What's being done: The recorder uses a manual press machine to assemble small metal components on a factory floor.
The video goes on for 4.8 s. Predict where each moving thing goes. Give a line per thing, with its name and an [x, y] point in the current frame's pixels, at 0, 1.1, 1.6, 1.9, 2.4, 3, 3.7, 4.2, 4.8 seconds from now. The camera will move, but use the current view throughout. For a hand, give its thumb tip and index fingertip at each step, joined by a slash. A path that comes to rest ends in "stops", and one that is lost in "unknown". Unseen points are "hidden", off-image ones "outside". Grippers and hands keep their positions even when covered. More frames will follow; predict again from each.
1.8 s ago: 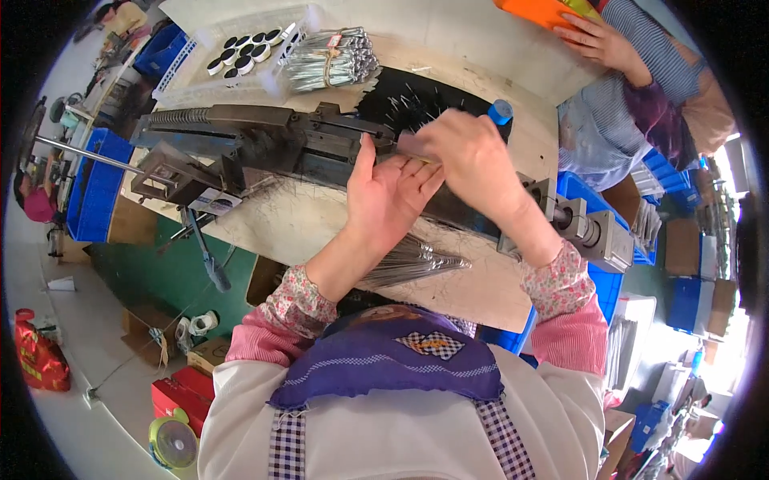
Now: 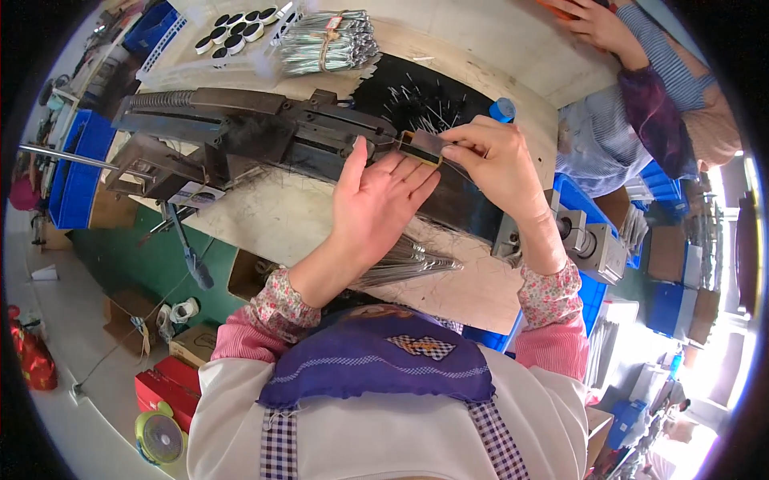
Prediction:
yellow bristle holder: [419, 151] [417, 144] [429, 177] [437, 185] stops
small flat metal scraper: [428, 142] hidden hidden [427, 253] [443, 259] [474, 271] [452, 287] [464, 284] [460, 271]
blue press lever: [195, 264] [195, 264] [195, 264] [195, 264] [175, 260] [187, 271] stops
left hand: [359, 135]/[427, 142] [360, 125]/[401, 161] [409, 172]/[423, 171] [351, 252]/[372, 213] [187, 267]/[147, 262] [419, 276]/[430, 262] [420, 296]/[430, 306] [420, 292]/[436, 311] [420, 283]/[417, 312]
right hand: [457, 146]/[452, 131] [447, 169]/[441, 140] [449, 254]/[452, 243] [431, 259]/[435, 249] [515, 238]/[517, 232] [454, 261]/[463, 255] [442, 293]/[423, 272] [458, 300]/[430, 278] [443, 278]/[429, 270]

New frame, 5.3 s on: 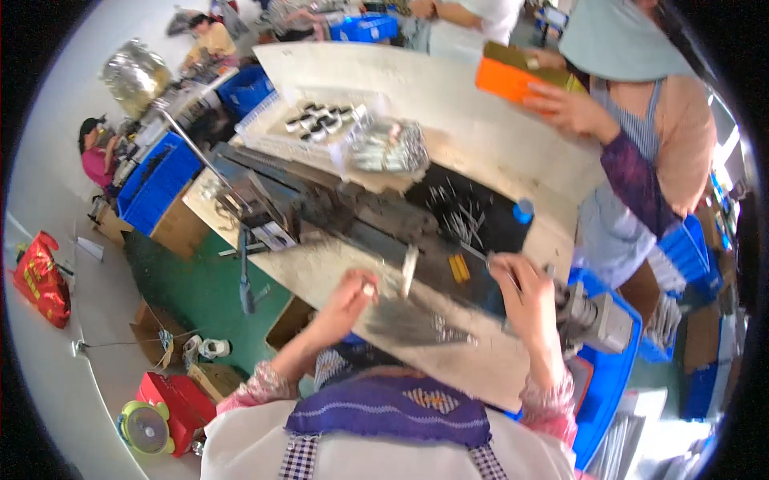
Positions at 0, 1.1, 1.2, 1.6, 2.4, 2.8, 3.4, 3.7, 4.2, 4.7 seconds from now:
small flat metal scraper: [496, 260] [486, 254] [485, 253] [474, 260] [471, 253] [470, 250] [467, 243] [465, 239] [463, 231] [433, 237]
wire brush stem: [469, 248] [469, 248] [469, 248] [469, 248] [469, 248] [469, 248] [462, 208] hidden hidden hidden
wire brush stem: hidden [428, 272] [425, 266] [423, 271] [440, 256] [406, 215] [457, 254] [477, 269] [442, 223] [426, 226]
left hand: [374, 290]/[379, 295] [422, 290]/[423, 304] [418, 286]/[422, 300] [421, 290]/[422, 301] [438, 284]/[442, 303] [407, 246]/[407, 263] [418, 320]/[422, 325] [457, 279]/[455, 283] [426, 230]/[429, 224] [387, 259]/[399, 265]
right hand: [499, 271]/[499, 261] [475, 273]/[474, 258] [487, 259]/[485, 244] [484, 263]/[477, 250] [434, 269]/[426, 267] [486, 256]/[484, 250] [471, 217]/[480, 217] [494, 256]/[501, 245] [452, 235]/[454, 226] [439, 237]/[443, 235]

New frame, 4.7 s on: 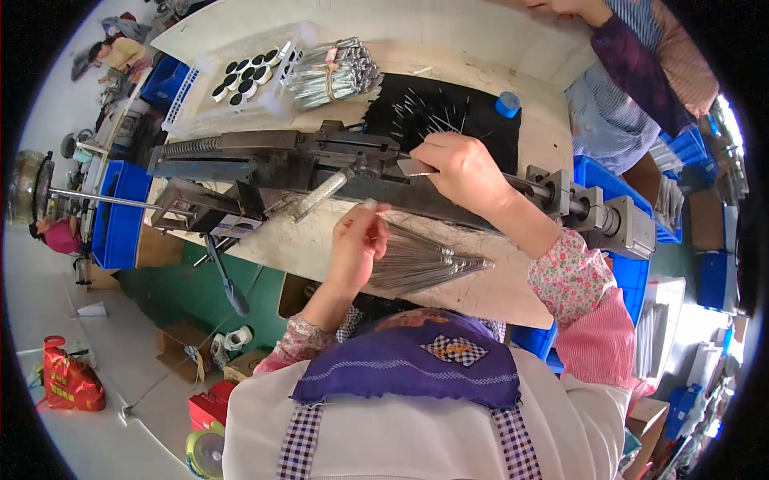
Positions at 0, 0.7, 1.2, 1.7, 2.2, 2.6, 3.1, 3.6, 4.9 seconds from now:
yellow bristle holder: [452, 187] [452, 187] [452, 187] [452, 187] [464, 201] [474, 212] [485, 227] [459, 140] [436, 154]
pale clamp lever handle: [321, 194] [390, 213] stops
wire brush stem: [402, 157] [443, 168] stops
left hand: [369, 206]/[385, 207] [379, 233]/[375, 214] [222, 278]/[210, 271] [272, 206]/[291, 210] [470, 191]/[474, 215] [462, 170]/[469, 191] [431, 159]/[443, 176] [436, 163]/[449, 179] [390, 157]/[465, 154]
right hand: [423, 165]/[427, 160] [439, 258]/[421, 240] [467, 385]/[437, 381] [465, 190]/[475, 182] [463, 196]/[467, 182] [462, 191]/[466, 189] [498, 217]/[499, 210] [470, 136]/[461, 122] [463, 179]/[442, 156]

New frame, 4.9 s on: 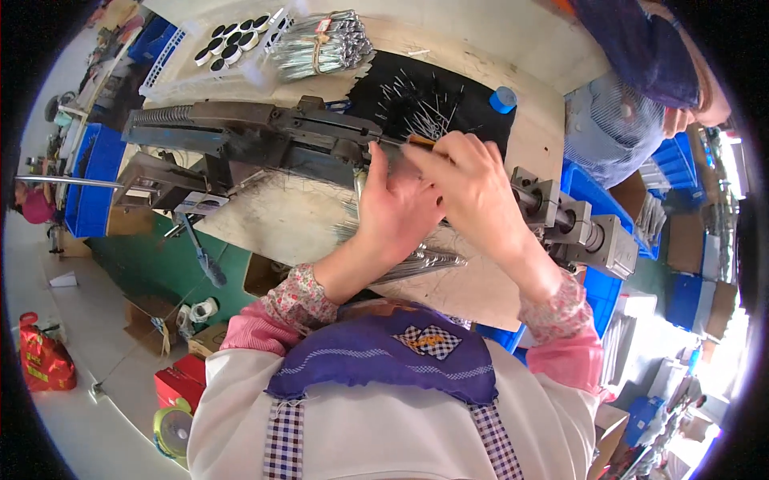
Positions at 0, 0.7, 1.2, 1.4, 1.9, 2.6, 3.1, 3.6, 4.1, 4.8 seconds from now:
yellow bristle holder: [421, 142] [412, 145] [410, 146] [407, 145] [410, 142] [411, 143] [414, 145] [413, 141] [423, 195] outside
small flat metal scraper: hidden [418, 137] [415, 137] [411, 137] [419, 113] [419, 135] [439, 120] hidden hidden hidden
left hand: [370, 141]/[452, 146] [354, 136]/[426, 138] [347, 144]/[416, 143] [346, 137]/[414, 141] [342, 140]/[413, 139] [344, 136]/[413, 135] [344, 146]/[411, 145] [355, 137]/[402, 151] [403, 238]/[425, 202] unknown
right hand: [446, 173]/[427, 146] [445, 149]/[436, 141] [435, 139]/[428, 128] [433, 140]/[428, 130] [439, 128]/[432, 113] [437, 141]/[430, 128] [448, 141]/[442, 118] [438, 174]/[432, 129] [552, 207]/[563, 201] unknown

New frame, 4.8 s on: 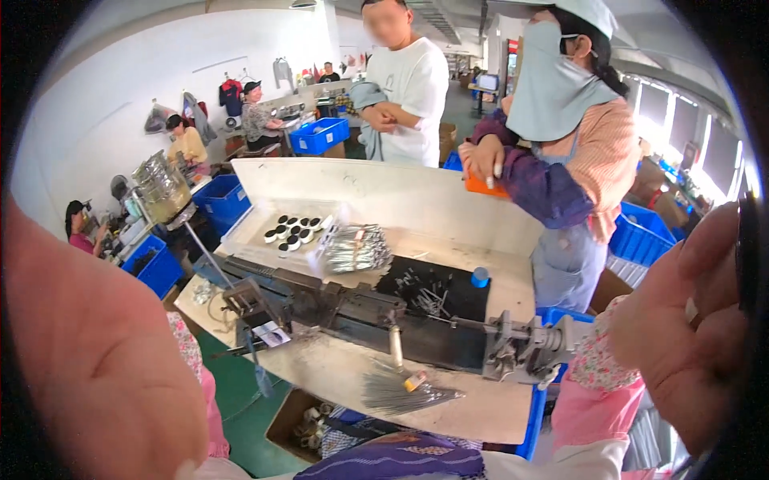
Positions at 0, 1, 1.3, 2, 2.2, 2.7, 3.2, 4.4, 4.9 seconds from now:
left hand: [141, 399]/[80, 365] [411, 382]/[424, 365] [414, 373]/[427, 358] [408, 359]/[412, 347] [405, 360]/[414, 347] [405, 364]/[415, 351] [404, 363]/[415, 352] [402, 359]/[407, 345] [390, 368]/[395, 357]
right hand: [703, 261]/[698, 259] [391, 399]/[384, 385] [397, 399]/[389, 382] [397, 353]/[390, 356] [398, 360]/[392, 363] [399, 366]/[392, 365] [398, 378]/[391, 369] [423, 386]/[418, 376] [417, 391]/[422, 378]

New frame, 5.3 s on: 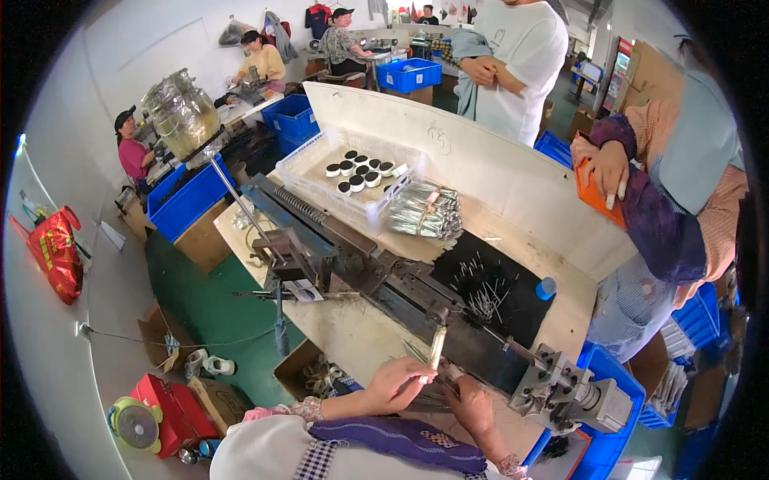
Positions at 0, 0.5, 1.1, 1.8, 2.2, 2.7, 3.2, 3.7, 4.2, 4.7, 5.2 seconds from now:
small flat metal scraper: [453, 373] [477, 389] [526, 403] [533, 402] [517, 376] [496, 341] [485, 341] [478, 331] [471, 320] [463, 309] [459, 313]
pale clamp lever handle: [436, 348] [436, 348] [436, 348] [436, 348] [436, 348] [436, 348] [436, 348] [436, 348] [436, 348] [436, 348] [421, 339]
blue press lever: [281, 335] [281, 335] [265, 328] [250, 322] [278, 336] stops
wire brush stem: [485, 330] [485, 330] [485, 330] [485, 330] [485, 330] [485, 330] [491, 310] [496, 292] hidden hidden hidden
wire brush stem: [416, 353] hidden hidden hidden [474, 385] [464, 354] [453, 322] [478, 325] [498, 326] [452, 303] [452, 304]
left hand: [420, 378]/[431, 372] [373, 356]/[379, 350] [308, 326]/[276, 299] [254, 330]/[221, 311] [435, 403]/[454, 370] [415, 367]/[416, 373] [450, 353]/[448, 365] [372, 361]/[381, 371] [482, 341]/[476, 343] [424, 344]/[426, 341] [437, 357]/[437, 348]
right hand: [444, 395]/[454, 388] [465, 382]/[471, 386] [518, 390]/[513, 394] [522, 385]/[518, 392] [492, 382]/[500, 380] [506, 348]/[503, 336] [496, 346]/[496, 343] [505, 321]/[508, 319] [499, 344]/[507, 336] [462, 311]/[465, 305] [464, 314]/[464, 311]

